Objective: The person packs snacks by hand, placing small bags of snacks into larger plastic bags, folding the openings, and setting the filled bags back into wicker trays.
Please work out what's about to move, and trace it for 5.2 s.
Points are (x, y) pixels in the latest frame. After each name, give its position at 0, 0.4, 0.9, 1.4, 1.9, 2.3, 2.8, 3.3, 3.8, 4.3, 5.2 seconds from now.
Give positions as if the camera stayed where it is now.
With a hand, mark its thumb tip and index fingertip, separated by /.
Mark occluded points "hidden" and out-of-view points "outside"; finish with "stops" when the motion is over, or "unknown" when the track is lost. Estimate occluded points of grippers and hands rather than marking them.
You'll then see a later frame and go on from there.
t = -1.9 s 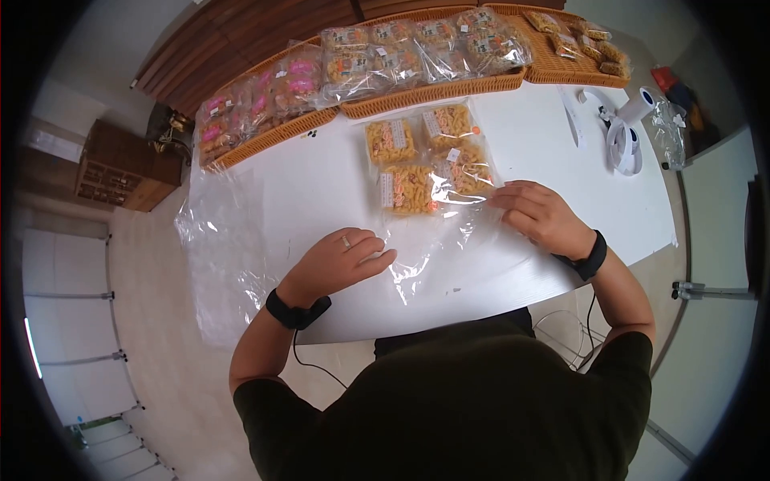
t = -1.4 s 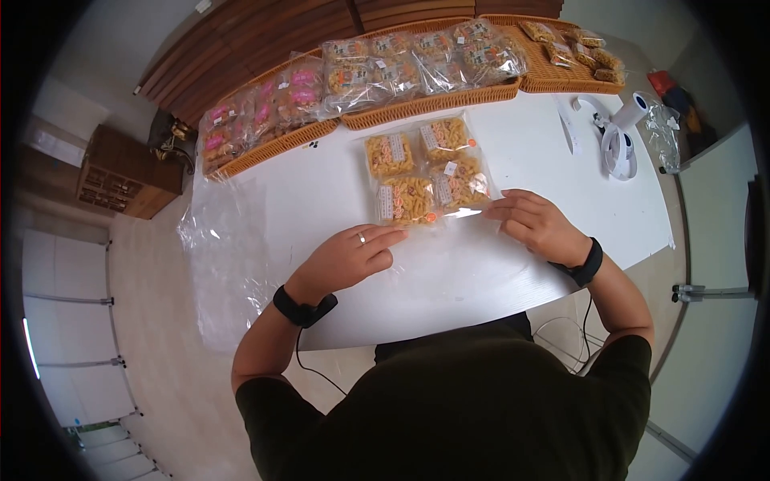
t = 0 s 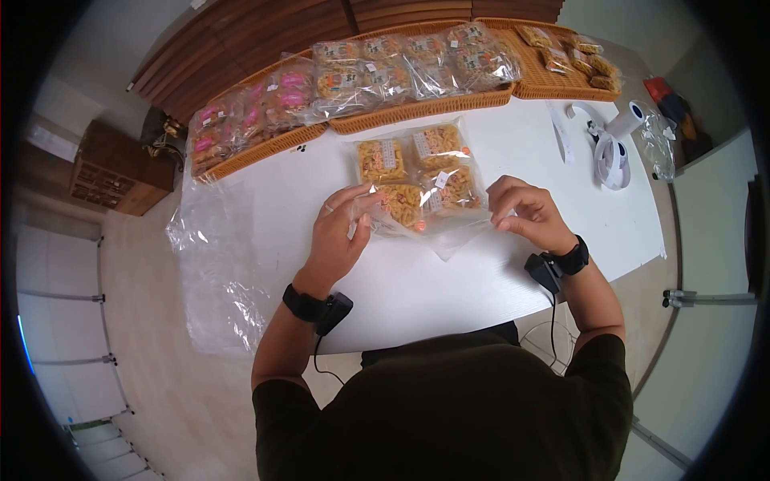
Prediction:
clear bag of four snack packets: (416, 178) (416, 180) (413, 180) (414, 179) (412, 169) (410, 173) (419, 185) (516, 150) (594, 60) (594, 52) (538, 35)
left hand: (367, 214)/(377, 200) (354, 208)/(369, 197) (351, 208)/(351, 227) (361, 210)/(358, 217) (427, 223)/(431, 184) (378, 194)/(350, 170) (372, 195)/(361, 184) (462, 107)/(454, 98) (530, 51)/(517, 31) (543, 61)/(539, 46) (522, 75)/(521, 34)
right hand: (494, 231)/(494, 223) (494, 174)/(492, 179) (478, 167)/(479, 175) (477, 175)/(480, 177) (434, 196)/(429, 159) (454, 183)/(468, 148) (464, 187)/(466, 174) (561, 159)/(543, 130) (628, 83)/(615, 76) (626, 72)/(619, 70) (534, 42)/(565, 63)

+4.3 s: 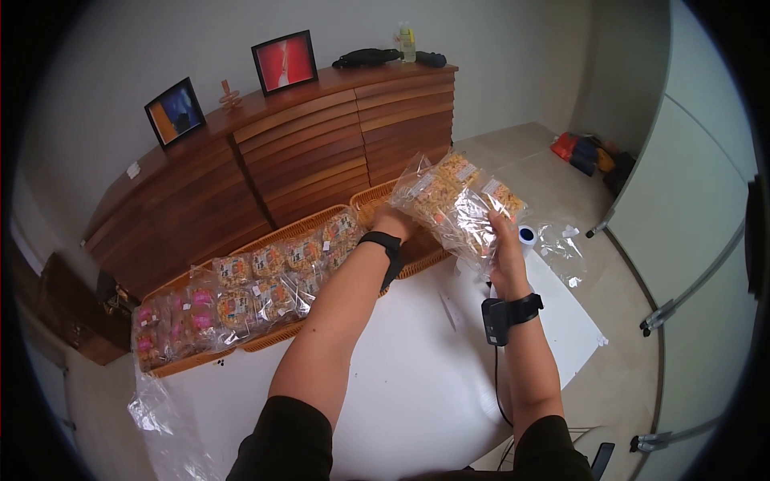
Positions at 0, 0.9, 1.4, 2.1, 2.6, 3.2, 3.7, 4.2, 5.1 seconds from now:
clear bag of four snack packets: (457, 204) (402, 205) (404, 213) stops
large clear plastic bag: (174, 433) (174, 433) (174, 433) (174, 433) (186, 438) (205, 427) (210, 422) (317, 417) (328, 389)
left hand: (420, 223)/(417, 204) (391, 262)/(381, 217) (397, 269)/(388, 226) (188, 394)/(171, 372) (201, 442)/(174, 417) (171, 425)/(173, 428) (153, 415)/(153, 413) (293, 449)/(275, 409) (264, 379)/(256, 375)
right hand: (493, 212)/(491, 208) (400, 214)/(442, 216) (459, 211)/(465, 187) (327, 369)/(307, 345) (251, 452)/(238, 443) (222, 453)/(218, 447) (209, 453)/(197, 435) (319, 393)/(320, 383) (341, 398)/(334, 388)

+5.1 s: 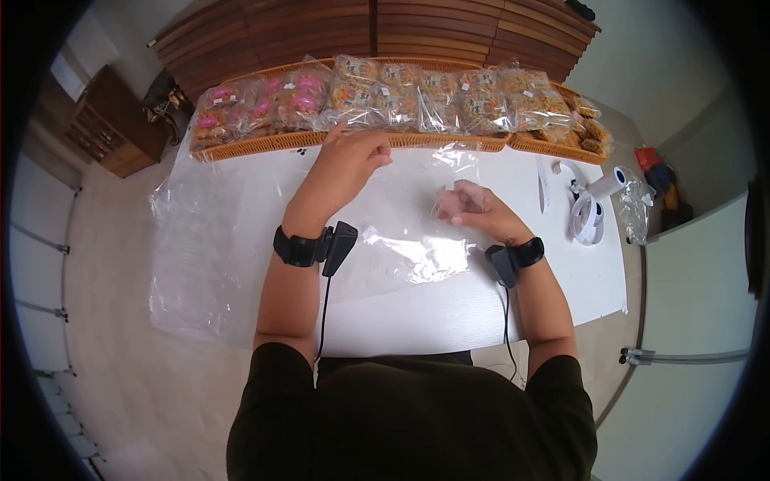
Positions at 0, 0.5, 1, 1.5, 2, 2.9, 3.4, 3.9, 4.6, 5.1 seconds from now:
large clear plastic bag: (403, 216) (364, 223) (351, 220) (344, 226) (348, 232) (364, 217) (379, 229) (397, 209) (399, 222) (385, 225)
small yellow snack packet: hidden hidden (587, 126) (574, 116) (592, 96) (459, 241) (364, 245) (353, 224) (319, 233) (316, 241)
left hand: (388, 160)/(381, 154) (408, 250)/(409, 192) (419, 251)/(409, 225) (420, 243)/(400, 228) (417, 240)/(404, 232) (431, 221)/(420, 219) (450, 229)/(443, 221) (331, 177)/(327, 169) (331, 203)/(324, 170) (323, 208)/(328, 173)
right hand: (453, 212)/(445, 202) (437, 208)/(440, 213) (584, 125)/(583, 127) (562, 118)/(569, 126) (589, 112)/(599, 106) (476, 244)/(476, 230) (401, 237)/(389, 217) (379, 233)/(370, 210) (345, 235)/(337, 219) (479, 250)/(464, 233)

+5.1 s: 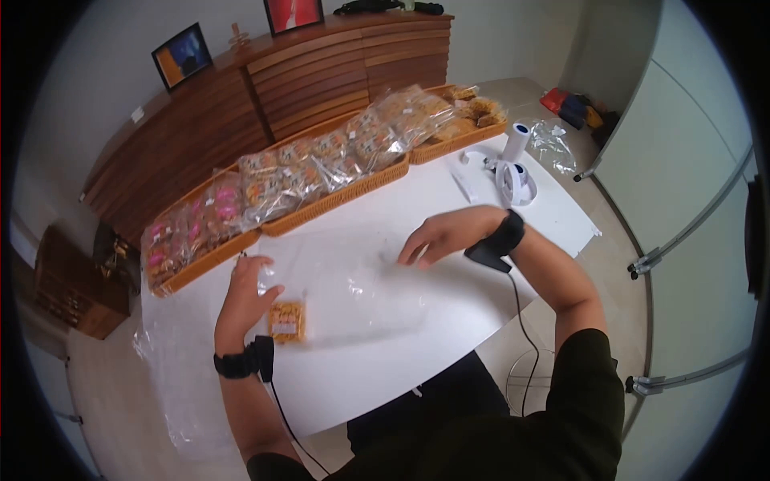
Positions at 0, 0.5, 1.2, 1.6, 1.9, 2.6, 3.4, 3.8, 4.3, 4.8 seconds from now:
large clear plastic bag: (346, 289) (343, 290) (340, 296) (341, 303) (342, 300) (328, 305) (304, 299) (293, 288) (315, 279) (329, 289)
small yellow snack packet: (286, 322) (286, 322) (286, 322) (286, 322) (286, 322) (286, 322) (286, 322) (286, 322) (271, 311) (272, 336)
small yellow snack packet: hidden hidden (465, 114) (438, 171) (433, 215) (432, 211) (349, 241) (308, 257) (314, 258) (321, 265)
left hand: (277, 293)/(267, 262) (310, 311)/(299, 295) (308, 314)/(299, 299) (307, 317)/(299, 301) (304, 316)/(296, 300) (385, 278)/(372, 273) (378, 268)/(366, 252) (363, 258)/(358, 249) (262, 286)/(235, 266) (288, 340)/(253, 279)
right hand: (420, 261)/(400, 255) (437, 140)/(457, 127) (459, 124)/(478, 109) (459, 184)/(447, 155) (468, 226)/(439, 216) (431, 217)/(436, 206) (363, 281)/(360, 280) (343, 275)/(332, 267) (322, 274)/(326, 264) (331, 290)/(335, 271)

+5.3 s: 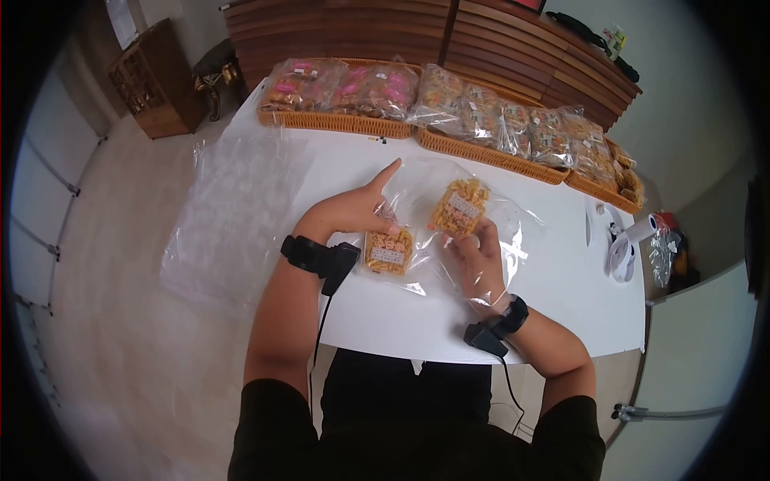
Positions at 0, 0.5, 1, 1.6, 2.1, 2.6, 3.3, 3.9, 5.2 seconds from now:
large clear plastic bag: (448, 231) (440, 233) (441, 237) (426, 229) (412, 217) (440, 231) (423, 221) (424, 214) (414, 218)
small yellow snack packet: (461, 208) (432, 213) (427, 206) (409, 204) (370, 196) (361, 181) stops
small yellow snack packet: hidden hidden hidden hidden hidden hidden hidden (621, 155) (517, 224)
left hand: (399, 233)/(396, 163) (408, 213)/(384, 148) (424, 213)/(431, 173) (505, 250)/(501, 229) (518, 237)/(528, 210) (428, 234)/(426, 190) (402, 240)/(414, 191) (407, 250)/(423, 193) (485, 255)/(485, 215)
right hand: (460, 232)/(468, 218) (439, 243)/(435, 250) (447, 250)/(443, 207) (451, 253)/(441, 228) (423, 234)/(407, 202) (560, 227)/(550, 212) (608, 155)/(610, 154) (612, 156)/(615, 158) (525, 231)/(548, 212)

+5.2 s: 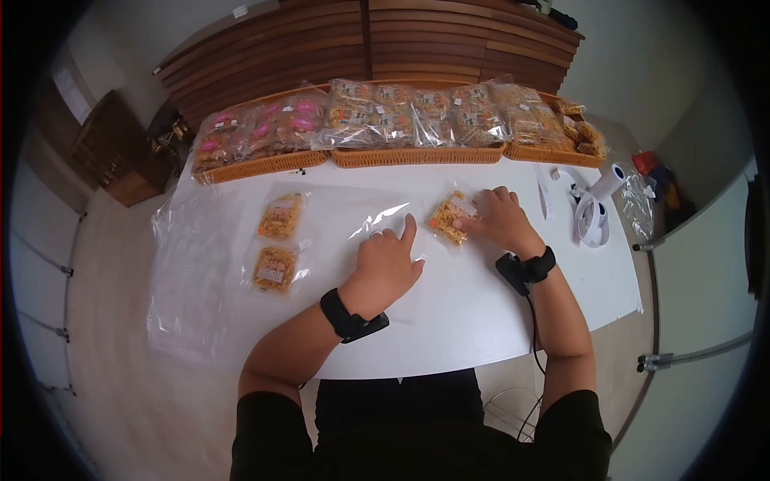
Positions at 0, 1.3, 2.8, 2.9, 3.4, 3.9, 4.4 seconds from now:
large clear plastic bag: (333, 244) (311, 253) (353, 259) (356, 254) (358, 244) (359, 238) (331, 248)
small yellow snack packet: (455, 218) (429, 254) (326, 232) stops
small yellow snack packet: hidden hidden hidden hidden (592, 136) (588, 134) (496, 178)
left hand: (417, 262)/(407, 221) (387, 267)/(394, 242) (382, 276)/(416, 247) (382, 277)/(419, 249) (402, 299)/(395, 280) (404, 297)/(396, 281) (401, 302)/(389, 288)
right hand: (461, 224)/(487, 196) (427, 245)/(425, 217) (405, 264)/(396, 251) (467, 234)/(460, 232) (593, 131)/(597, 129) (587, 128)/(587, 126) (521, 196)/(503, 159)

